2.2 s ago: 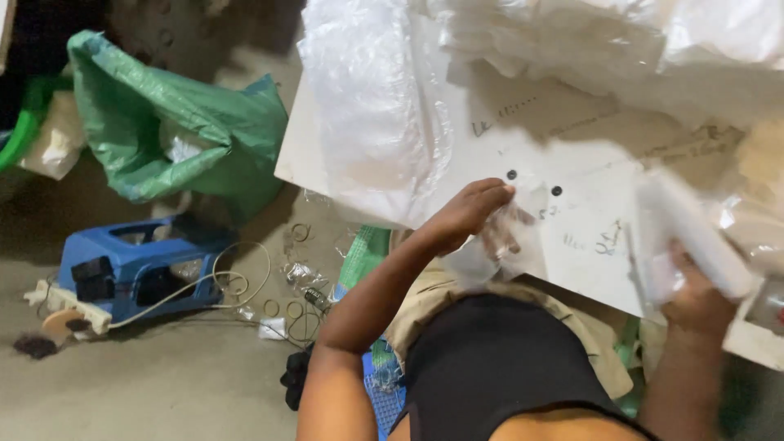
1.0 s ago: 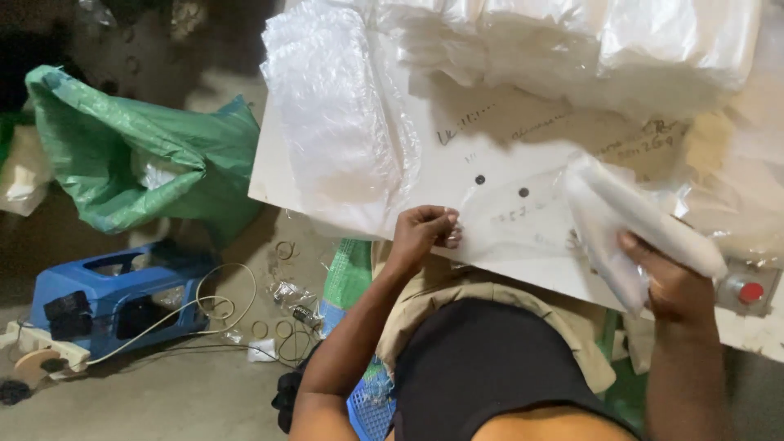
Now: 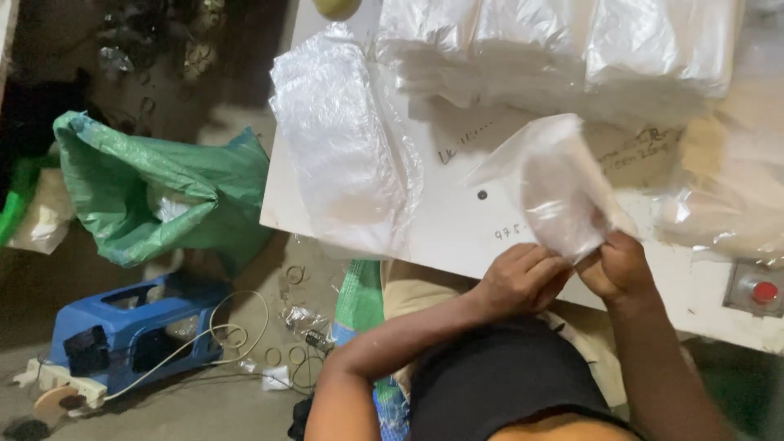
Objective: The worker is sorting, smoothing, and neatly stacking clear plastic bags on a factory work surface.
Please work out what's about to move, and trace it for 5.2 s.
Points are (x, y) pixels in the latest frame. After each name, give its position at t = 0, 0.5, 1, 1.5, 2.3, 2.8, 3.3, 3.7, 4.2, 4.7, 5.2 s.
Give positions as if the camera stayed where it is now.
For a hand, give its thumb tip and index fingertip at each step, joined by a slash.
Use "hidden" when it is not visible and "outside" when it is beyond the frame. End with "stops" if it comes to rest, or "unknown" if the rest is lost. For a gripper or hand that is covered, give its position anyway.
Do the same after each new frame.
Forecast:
bundle of clear plastic bags: (566, 184) (488, 184) (535, 196) (515, 206) (480, 197) (478, 193) (478, 193) (478, 193) (479, 201) (497, 212) (487, 224)
single clear plastic bag: (551, 178) (517, 205) (558, 194) (535, 210) (535, 209) (528, 202) (528, 202) (528, 202) (536, 206) (515, 217) (515, 245)
bundle of clear plastic bags: (733, 184) (733, 184) (733, 184) (733, 184) (754, 171) (604, 326) (529, 355) (519, 249) (469, 203) (482, 201) (470, 209)
left hand: (568, 269)/(568, 266) (533, 239)/(539, 206) (500, 189)/(495, 154) (493, 201)/(487, 164) (577, 235)/(550, 182) (539, 329)/(544, 337) (498, 281)/(505, 272) (476, 274)/(477, 222) (473, 199)/(477, 162) (477, 191)/(454, 150) (455, 225)/(442, 200)
right hand: (585, 209)/(570, 203) (518, 169)/(496, 167) unknown

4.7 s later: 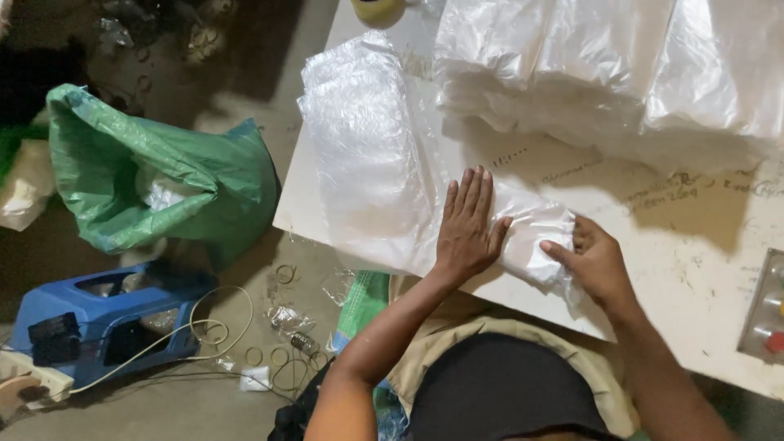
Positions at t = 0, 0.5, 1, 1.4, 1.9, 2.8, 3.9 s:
bundle of clear plastic bags: (527, 239) (518, 250) (577, 281) outside (663, 298) (598, 239) (591, 253)
single clear plastic bag: (545, 245) (545, 274) (585, 304) (782, 366) (673, 341) hidden hidden
bundle of clear plastic bags: (527, 230) (519, 236) (584, 268) outside (677, 289) (609, 232) (595, 252)
single clear plastic bag: hidden hidden (424, 208) (595, 272) (574, 244) (574, 210) (585, 250)
left hand: (512, 217)/(490, 173) (486, 249)/(471, 222) (448, 237)/(447, 236) (553, 229)/(588, 244) (548, 218)/(551, 222) (557, 245)/(560, 242) (559, 289)/(573, 254)
right hand: (546, 235)/(580, 213) (525, 271)/(519, 241) (593, 295)/(592, 260) outside (675, 311)/(685, 268) (607, 249)/(624, 234) (696, 215)/(703, 186)

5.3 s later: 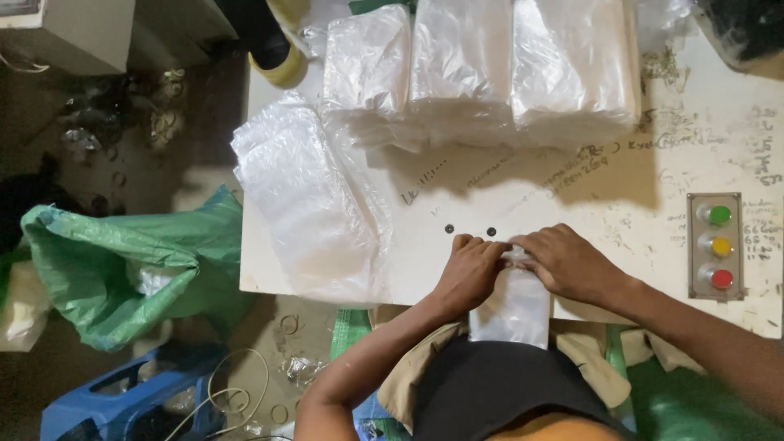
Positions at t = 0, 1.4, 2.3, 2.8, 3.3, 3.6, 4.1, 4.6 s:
bundle of clear plastic bags: (510, 304) (479, 240) (509, 165) (457, 54) (466, 63) stops
bundle of clear plastic bags: (510, 304) (480, 240) (508, 167) (455, 54) (468, 56) stops
single clear plastic bag: (510, 300) (480, 240) (508, 167) (455, 54) (468, 56) stops
left hand: (510, 264)/(508, 253) (509, 254)/(507, 251) (472, 244)/(473, 204) (396, 66)/(398, 29) (313, 36)/(307, 27) (285, 59)/(310, 92) (284, 44)/(314, 69) (281, 26)/(340, 35)
right hand: (518, 267)/(511, 244) (710, 127)/(704, 125) (531, 177)/(530, 131) (427, 75)/(428, 28) outside (670, 89)/(666, 87) (669, 99)/(688, 98) outside/(693, 30)

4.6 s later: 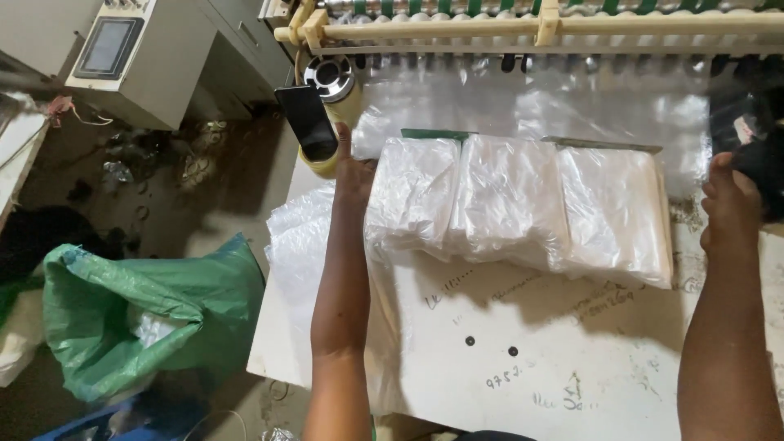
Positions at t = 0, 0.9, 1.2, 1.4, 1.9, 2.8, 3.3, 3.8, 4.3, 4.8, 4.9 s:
bundle of clear plastic bags: (429, 108) (350, 100) (280, 247) (387, 340) (505, 355) (506, 330) (498, 351) (534, 374) (624, 363) (564, 387) (566, 382)
bundle of clear plastic bags: (619, 110) (694, 134) (702, 248) (702, 297) stops
single clear plastic bag: hidden hidden hidden hidden hidden hidden hidden (351, 309) (450, 317) (531, 361) (519, 349)
left hand: (338, 126)/(386, 132) (342, 140)/(324, 138) (295, 270)/(249, 252) (376, 334)/(359, 293) (430, 321)/(458, 325) (471, 337)/(473, 328) (481, 355)/(461, 333) (369, 342)/(355, 339) (458, 351)/(464, 354) (502, 372)/(487, 327) (509, 375)/(476, 321)
right hand: (727, 147)/(714, 173) (707, 171)/(737, 160) (685, 342)/(677, 280) (624, 374)/(638, 300) (650, 347)/(565, 328) (532, 408)/(577, 332) (501, 363)/(501, 333) (528, 395)/(528, 356) (619, 371)/(634, 353) (589, 412)/(559, 383) (597, 410)/(559, 380)

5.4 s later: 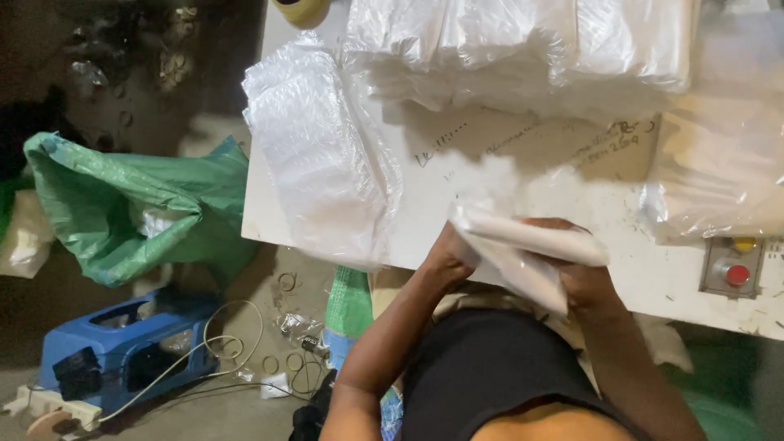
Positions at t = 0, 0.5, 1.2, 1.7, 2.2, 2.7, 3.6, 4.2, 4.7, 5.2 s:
bundle of clear plastic bags: (527, 249) (550, 217) (492, 171) (479, 210) (471, 195) (474, 195) (468, 198) (468, 198) (468, 198) (474, 237)
bundle of clear plastic bags: (720, 141) (720, 141) (720, 141) (720, 141) (720, 141) (720, 141) (688, 202) (534, 353) (501, 296) (481, 202)
single clear plastic bag: (490, 214) (511, 185) (510, 203) (506, 214) (513, 198) (514, 198) (501, 199) (501, 199) (501, 199) (491, 236)
left hand: (489, 228)/(475, 219) (477, 222)/(486, 209) (562, 311)/(562, 310) (485, 211)/(473, 168) (459, 203)/(453, 166) (435, 205)/(431, 182) (612, 246)/(581, 150) (479, 312)/(483, 327) (421, 246)/(486, 268) (451, 217)/(424, 175)
right hand: (539, 245)/(535, 224) (538, 213)/(545, 195) (500, 204)/(493, 190) (528, 198)/(515, 182) (404, 221)/(415, 164) outside (667, 264)/(686, 223) (550, 340)/(488, 323) (511, 293)/(530, 287) (493, 223)/(525, 187)

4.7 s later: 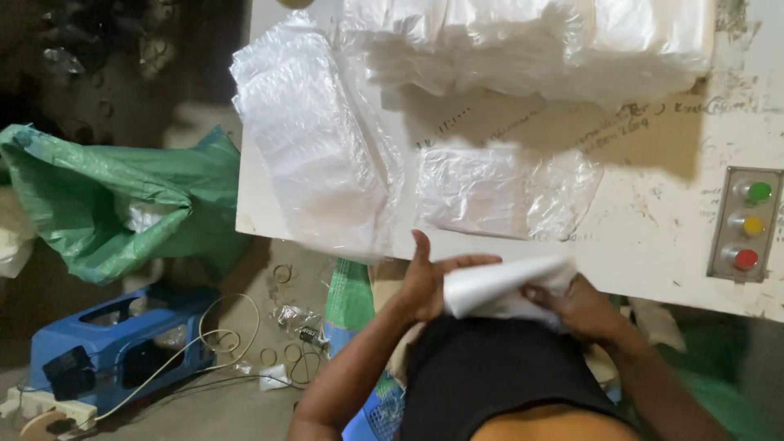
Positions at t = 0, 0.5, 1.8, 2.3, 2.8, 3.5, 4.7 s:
bundle of clear plastic bags: (472, 190) (483, 229) (469, 239) (544, 238) (606, 251) (518, 268) (500, 260)
bundle of clear plastic bags: (508, 288) (492, 190) (488, 212) (560, 218) (605, 246) (525, 263) (511, 234)
single clear plastic bag: (508, 192) (502, 227) (474, 250) (547, 249) (607, 261) (512, 275) (527, 288)
single clear plastic bag: hidden hidden hidden (405, 161) (521, 239) (468, 233) (454, 223)
left hand: (426, 238)/(492, 260) (457, 207)/(429, 163) (425, 217)/(409, 190) (422, 196)/(422, 202) (457, 189)/(505, 195) (421, 224)/(417, 201) (472, 225)/(456, 225)
right hand: (519, 285)/(537, 278) (502, 213)/(535, 175) (490, 242)/(482, 210) (565, 251)/(565, 215) (622, 293)/(631, 248) (545, 291)/(519, 259) (544, 278)/(541, 220)

